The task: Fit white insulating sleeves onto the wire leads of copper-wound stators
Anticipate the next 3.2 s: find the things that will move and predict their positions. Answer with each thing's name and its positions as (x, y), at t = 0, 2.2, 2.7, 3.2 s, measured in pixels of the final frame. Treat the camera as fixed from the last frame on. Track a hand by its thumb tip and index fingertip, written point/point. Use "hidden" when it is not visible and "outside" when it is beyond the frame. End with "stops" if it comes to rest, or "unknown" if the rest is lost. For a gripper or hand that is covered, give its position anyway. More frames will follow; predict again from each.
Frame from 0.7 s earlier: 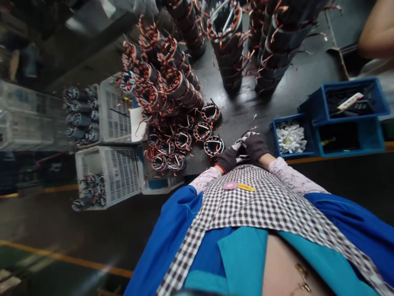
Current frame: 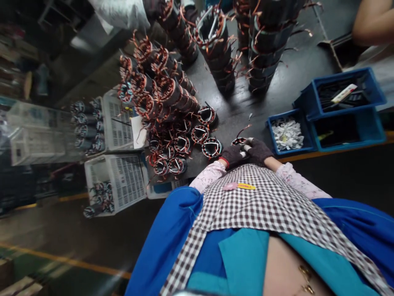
left hand: (246, 153)/(243, 150) (238, 160)/(240, 156) (248, 160)/(246, 150) (249, 159)/(246, 154)
right hand: (244, 147)/(242, 147) (344, 132)/(341, 131) (358, 121)/(358, 130) (270, 156)/(266, 154)

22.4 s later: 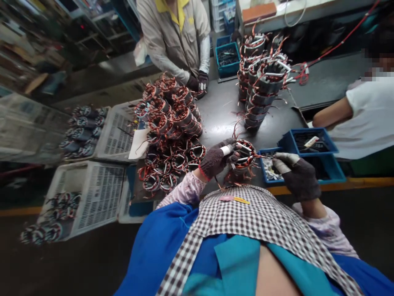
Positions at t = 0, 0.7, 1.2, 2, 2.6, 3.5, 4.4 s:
thin black sleeve: (266, 155) (246, 150) (265, 156) (255, 155) (252, 156) hidden (252, 163)
left hand: (236, 146)/(236, 142) (253, 163)/(254, 149) (244, 155)/(240, 145) (246, 150)/(240, 146) (248, 150)/(241, 146) (242, 152)/(239, 145) (239, 151)/(231, 139)
right hand: (272, 160)/(270, 157) (253, 159)/(248, 156) (271, 165)/(268, 160) (263, 156)/(256, 154) (253, 159)/(253, 158) unknown

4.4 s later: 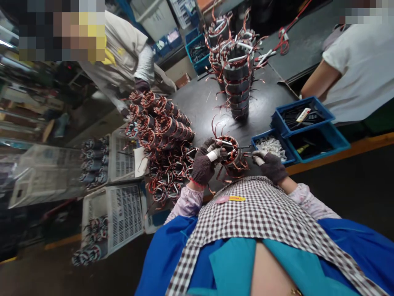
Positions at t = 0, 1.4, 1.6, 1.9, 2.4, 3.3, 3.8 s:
right hand: (255, 157)/(249, 156) (255, 155)/(251, 154) (249, 153)/(246, 154) (244, 154)/(241, 153) (318, 148)/(315, 151) (252, 155)/(249, 156) (246, 155)/(243, 158)

